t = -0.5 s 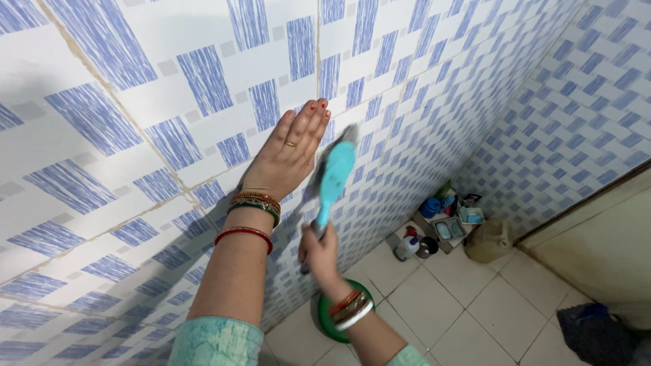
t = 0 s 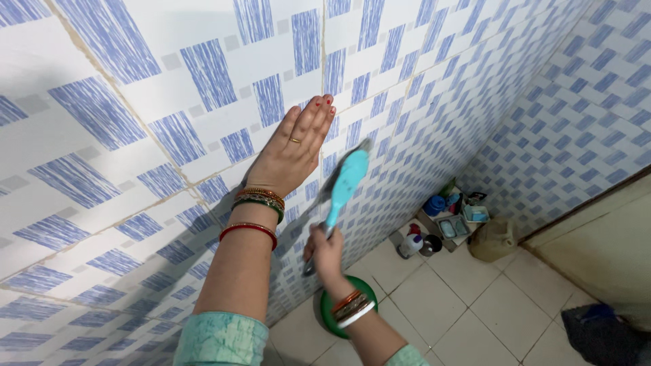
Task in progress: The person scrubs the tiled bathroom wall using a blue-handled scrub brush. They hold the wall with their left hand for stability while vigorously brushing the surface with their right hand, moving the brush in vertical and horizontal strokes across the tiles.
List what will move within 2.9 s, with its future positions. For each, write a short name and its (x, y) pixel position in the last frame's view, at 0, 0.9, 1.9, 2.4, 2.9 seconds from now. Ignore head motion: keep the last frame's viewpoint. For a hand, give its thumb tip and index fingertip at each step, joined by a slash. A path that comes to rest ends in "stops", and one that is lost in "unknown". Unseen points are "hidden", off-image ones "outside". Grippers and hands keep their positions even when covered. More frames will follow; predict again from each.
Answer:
blue-handled scrub brush: (338, 203) (325, 214) (366, 194) (421, 300) (473, 331)
left hand: (312, 143)/(329, 106) (317, 141)/(332, 103) (321, 146)/(337, 108) (340, 152)/(356, 118) (424, 317)/(419, 309)
right hand: (313, 226)/(317, 230) (300, 235)/(303, 241) (343, 210)/(347, 216) (420, 326)/(420, 329) (492, 357)/(466, 346)

